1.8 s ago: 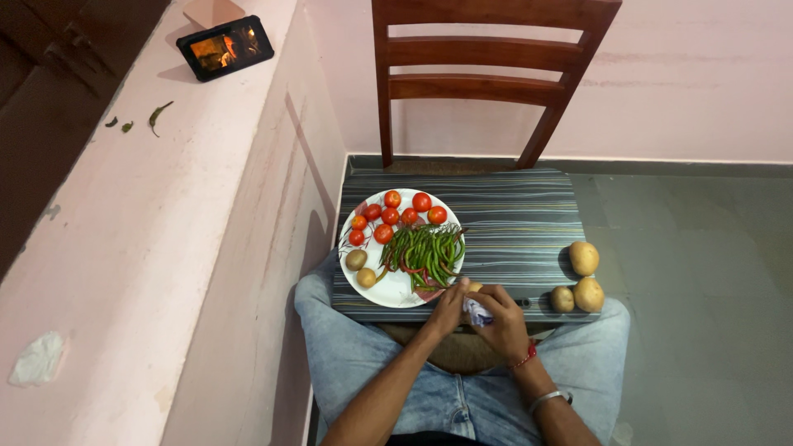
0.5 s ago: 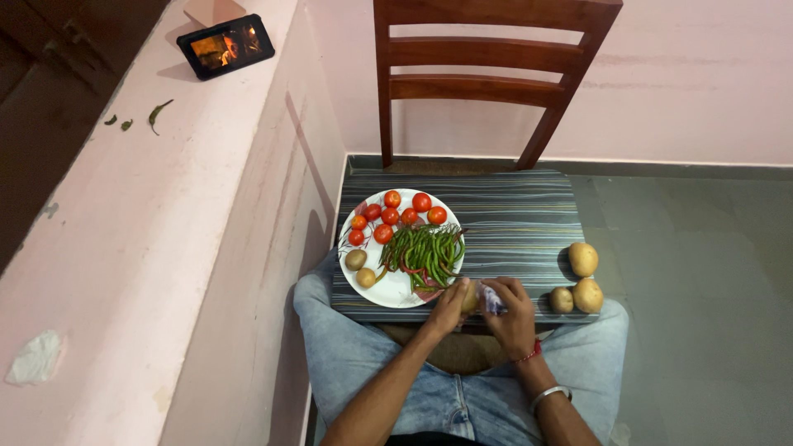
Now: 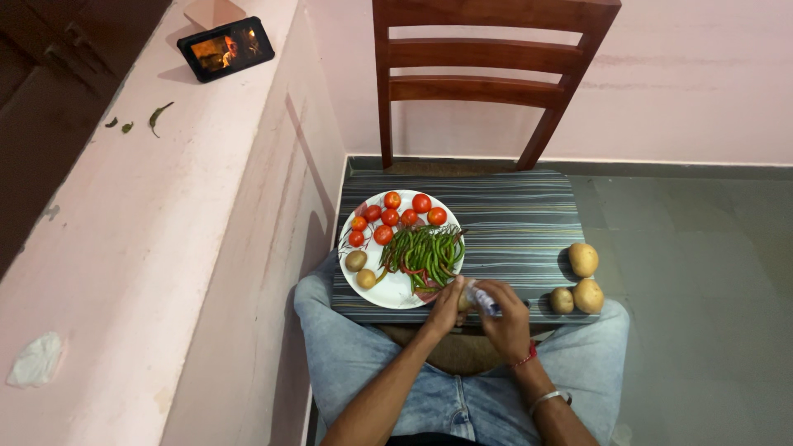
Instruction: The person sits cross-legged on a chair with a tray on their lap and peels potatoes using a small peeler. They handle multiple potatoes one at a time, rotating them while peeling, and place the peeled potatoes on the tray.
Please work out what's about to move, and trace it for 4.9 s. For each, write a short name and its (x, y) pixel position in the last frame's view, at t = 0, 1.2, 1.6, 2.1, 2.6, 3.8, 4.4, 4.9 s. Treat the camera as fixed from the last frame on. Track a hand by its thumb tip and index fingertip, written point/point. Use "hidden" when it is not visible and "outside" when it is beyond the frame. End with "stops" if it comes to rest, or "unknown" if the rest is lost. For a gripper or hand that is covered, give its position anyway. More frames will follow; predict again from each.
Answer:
right hand: (478, 303)/(479, 284) (487, 299)/(477, 279) (471, 311)/(468, 293) (478, 305)/(475, 289) (483, 304)/(478, 286) (468, 316)/(467, 290) (476, 307)/(475, 287) (485, 300)/(483, 281)

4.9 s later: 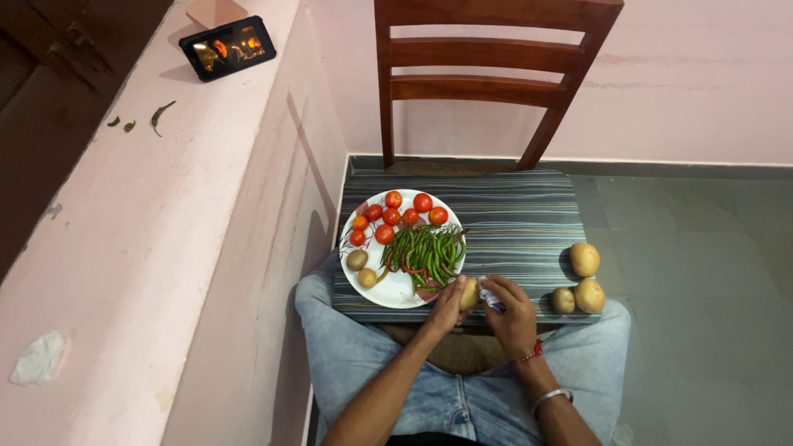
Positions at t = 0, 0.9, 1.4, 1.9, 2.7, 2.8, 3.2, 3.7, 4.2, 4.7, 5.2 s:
crumpled white and purple wipe: (489, 297) (490, 297) (470, 308) (490, 298) (479, 302) (480, 298) (488, 298) (465, 311) (485, 301) (463, 315) (489, 298)
right hand: (486, 300)/(484, 280) (485, 299)/(482, 279) (470, 317)/(463, 295) (482, 300)/(482, 280) (475, 310)/(471, 288) (478, 304)/(475, 283) (479, 299)/(482, 282) (465, 319)/(458, 300) (480, 300)/(480, 285) (464, 324)/(455, 306) (481, 297)/(486, 284)

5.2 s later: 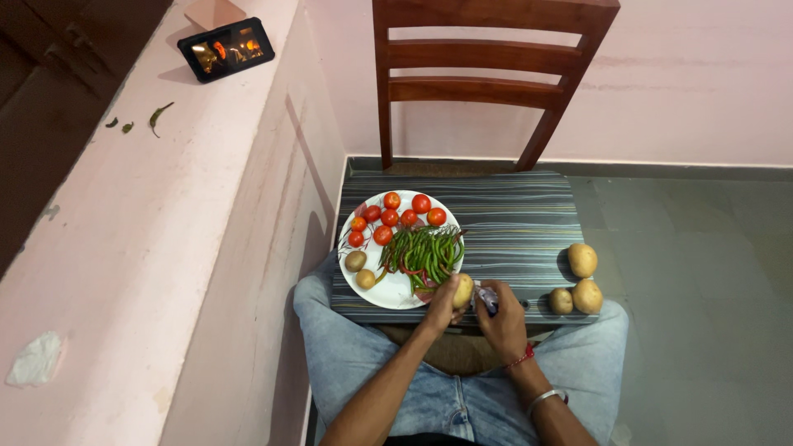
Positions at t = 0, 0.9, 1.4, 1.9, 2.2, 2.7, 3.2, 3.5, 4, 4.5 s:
crumpled white and purple wipe: (487, 299) (478, 306) (471, 313) (481, 303) (462, 314) (468, 311) (472, 303) (488, 295) (478, 300) (473, 307)
left hand: (454, 276)/(469, 293) (446, 274)/(466, 293) (443, 273)/(466, 288) (443, 272)/(469, 288) (437, 269)/(466, 280) (444, 271)/(464, 271) (446, 273)/(468, 272) (449, 274)/(468, 274) (444, 279)/(464, 283) (446, 280)/(471, 281)
right hand: (479, 298)/(484, 284) (472, 311)/(477, 298) (466, 320)/(469, 306) (474, 309)/(479, 296) (462, 325)/(460, 309) (466, 319)/(465, 305) (471, 309)/(469, 294) (485, 301)/(487, 284) (479, 310)/(475, 293) (473, 315)/(470, 299)

